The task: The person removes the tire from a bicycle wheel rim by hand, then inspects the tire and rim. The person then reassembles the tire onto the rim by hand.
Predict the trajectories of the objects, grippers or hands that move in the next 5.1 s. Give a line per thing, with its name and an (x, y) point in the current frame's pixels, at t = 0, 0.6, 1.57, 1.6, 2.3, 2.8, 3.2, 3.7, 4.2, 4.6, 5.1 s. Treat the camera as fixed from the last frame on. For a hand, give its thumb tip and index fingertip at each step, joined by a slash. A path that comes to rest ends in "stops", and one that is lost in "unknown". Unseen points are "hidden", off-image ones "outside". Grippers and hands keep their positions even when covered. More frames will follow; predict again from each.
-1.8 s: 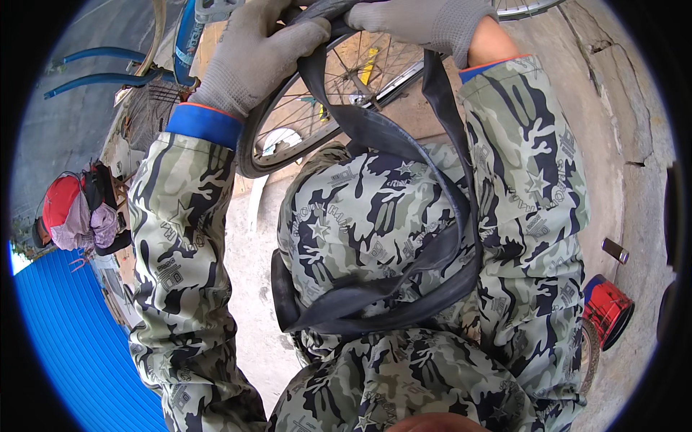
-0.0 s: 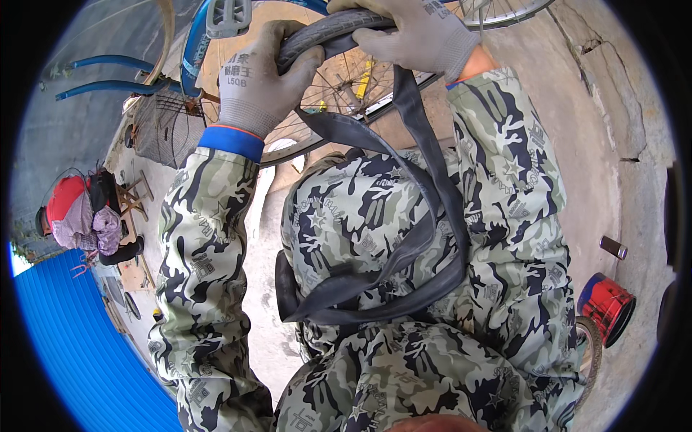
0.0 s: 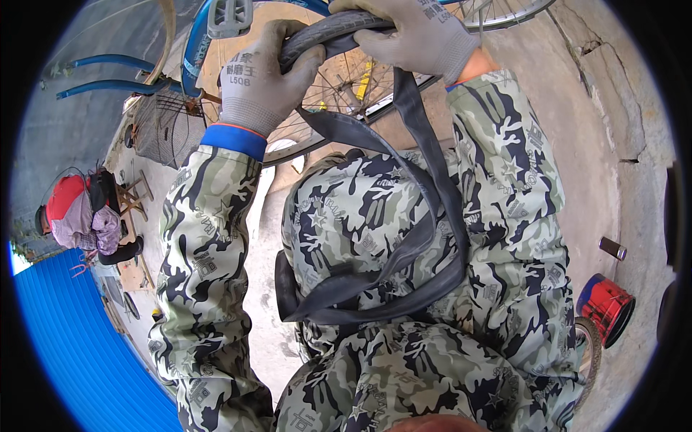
bicycle wheel with grey tire: (346, 81) (339, 80) (345, 121) (338, 123) (326, 136) (314, 118) (300, 83) (280, 77) (263, 72) (272, 68) (258, 71)
black rubber inner tube: (435, 194) (425, 194) (392, 251) (391, 253) (372, 262) (350, 233) (342, 204) (322, 202) (314, 205) (322, 191) (325, 187)
left hand: (318, 53)/(299, 35) (324, 53)/(307, 30) (331, 136)/(325, 107) (327, 140)/(321, 111) (318, 158)/(310, 127) (276, 149)/(276, 111) (269, 104)/(267, 75) (263, 64)/(259, 25) (258, 46)/(242, 3) (209, 76)/(209, 36) (201, 74)/(192, 37)
right hand: (358, 37)/(342, 14) (349, 28)/(342, 9) (370, 132)/(363, 85) (367, 133)/(358, 88) (356, 146)/(345, 78) (377, 117)/(372, 63) (372, 75)/(356, 38) (336, 34)/(328, 31) (327, 29)/(327, 11) (341, 13)/outside (308, 32)/outside

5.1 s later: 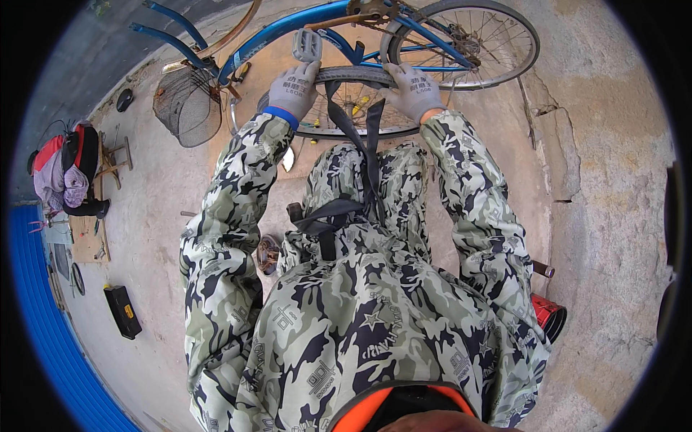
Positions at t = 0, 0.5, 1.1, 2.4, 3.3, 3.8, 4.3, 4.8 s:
bicycle wheel with grey tire: (351, 99) (339, 104) (337, 106) (352, 103) (350, 107) (363, 109) (366, 114) (358, 114)
left hand: (311, 83)/(316, 58) (259, 103)/(268, 99) (275, 96)/(275, 98) (303, 84)/(300, 87) (317, 82)/(318, 94) (323, 91)/(325, 94) (324, 97)/(326, 103) (321, 107)/(318, 118)
right hand: (385, 92)/(389, 66) (381, 98)/(386, 71) (364, 102)/(386, 74) (364, 99)/(386, 74) (365, 104)/(378, 76) (381, 105)/(389, 75) (392, 110)/(388, 84) (382, 114)/(389, 88)

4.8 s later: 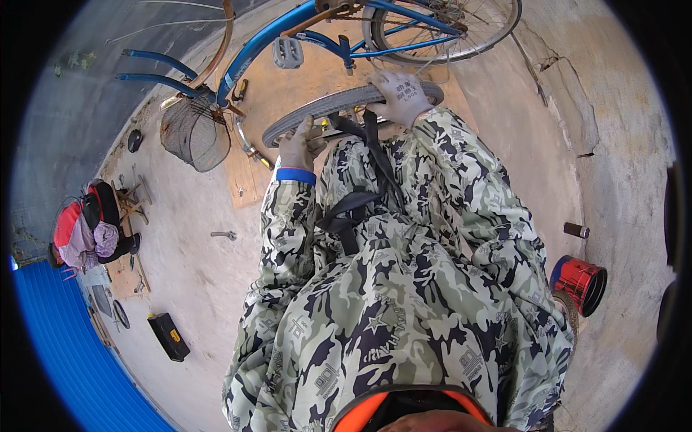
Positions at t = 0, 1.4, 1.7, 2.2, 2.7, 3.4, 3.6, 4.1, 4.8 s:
bicycle wheel with grey tire: (346, 112) (347, 104) (356, 104) (356, 102) (354, 107) (358, 106) (360, 111) (356, 113) (348, 113)
black rubber inner tube: (378, 160) (373, 159) (381, 161) (377, 160) (367, 164) (371, 163) (370, 164) (365, 166) (370, 174)
left hand: (307, 114)/(308, 126) (331, 102)/(336, 75) (337, 101)/(338, 78) (341, 99)/(348, 74) (339, 105)/(347, 79) (331, 108)/(334, 91) (329, 115)/(331, 100) (336, 116)/(339, 100) (329, 210)/(309, 188)
right hand: (370, 106)/(371, 78) (364, 107)/(365, 68) (379, 103)/(396, 74) (396, 90)/(391, 94) (375, 102)/(376, 70) (370, 106)/(382, 69) (398, 128)/(416, 109) (373, 116)/(379, 81) (398, 102)/(393, 82)

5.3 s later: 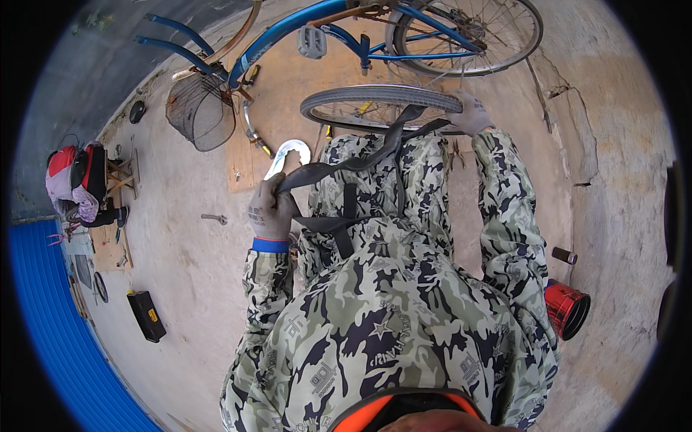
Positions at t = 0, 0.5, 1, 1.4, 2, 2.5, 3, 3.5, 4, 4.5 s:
bicycle wheel with grey tire: (378, 109) (384, 103) (384, 105) (376, 103) (383, 115) (420, 107) (436, 113) (432, 165) (469, 152) (473, 159)
black rubber inner tube: (346, 165) (289, 74) (313, 138) (300, 132) (288, 90) (378, 64) (403, 58) (346, 151) (392, 167) (454, 136)
left hand: (280, 190)/(280, 176) (185, 95)/(179, 79) (242, 178)/(245, 178) (224, 156)/(237, 151) (175, 84)/(195, 38) outside outside (452, 6)/outside outside (426, 203)/(442, 161)
right hand: (447, 110)/(445, 92) (443, 105)/(444, 87) (444, 112)/(448, 97) (426, 122)/(438, 108) (433, 148)/(441, 141) (448, 144)/(452, 148) (453, 157)/(457, 158) (425, 176)/(445, 165) (478, 140)/(465, 140) (489, 153)/(473, 147)

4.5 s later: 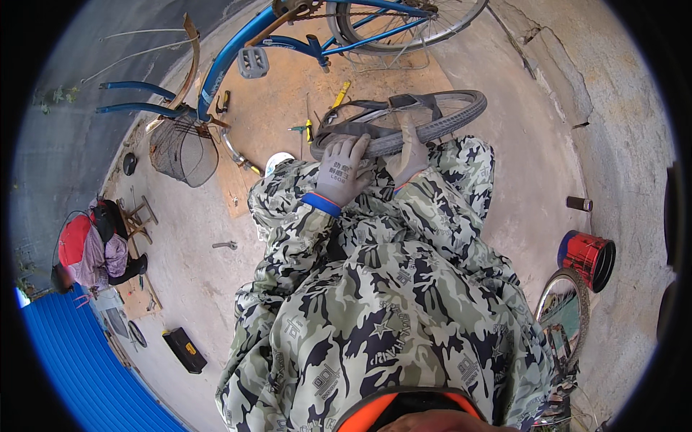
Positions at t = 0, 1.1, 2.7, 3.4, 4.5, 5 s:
bicycle wheel with grey tire: (396, 125) (361, 134) (324, 165) (328, 156) (362, 123) (363, 122)
black rubber inner tube: (373, 112) (357, 144) (323, 145) (363, 156) (363, 137) (360, 137)
left hand: (368, 173)/(366, 135) (300, 150)/(299, 132) (309, 181)/(309, 158) (307, 183)/(313, 164) (342, 161)/(351, 129) (339, 157)/(348, 130)
right hand: (406, 116)/(398, 116) (410, 119)/(401, 109) (347, 152)/(330, 134) (376, 158)/(368, 139) (390, 154)/(380, 131) (379, 151)/(379, 133)

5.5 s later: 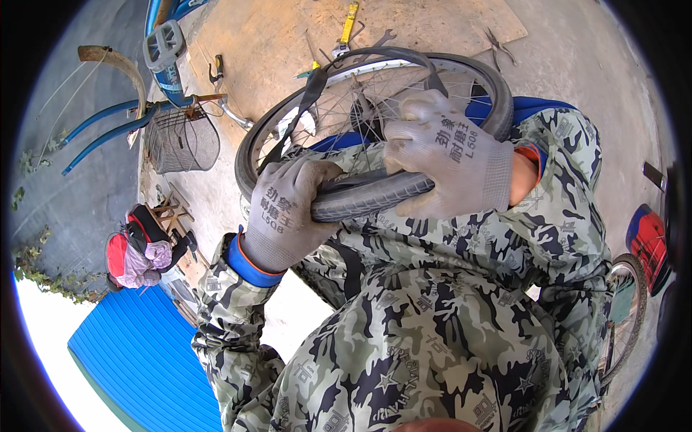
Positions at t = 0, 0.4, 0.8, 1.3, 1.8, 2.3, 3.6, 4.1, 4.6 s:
bicycle wheel with grey tire: (370, 127) (372, 130) (381, 130) (378, 128) (369, 128) (362, 122) (332, 130) (358, 129) (372, 140)
black rubber inner tube: (389, 54) (385, 54) (396, 56) (395, 58) (413, 156) (408, 141) (370, 59) (375, 53) (385, 68)
left hand: (337, 218)/(334, 176) (348, 226)/(345, 202) (348, 220)/(344, 184) (333, 209)/(333, 186) (304, 202)/(309, 179) (269, 197)/(269, 175) (304, 212)/(313, 184) (316, 213)/(317, 201) (313, 210)/(302, 200)
right hand: (403, 208)/(402, 166) (414, 223)/(406, 174) (412, 222)/(417, 171) (413, 194)/(403, 163) (431, 139)/(412, 136) (432, 108)/(399, 90) (401, 193)/(386, 162) (415, 222)/(404, 193) (408, 225)/(404, 179)

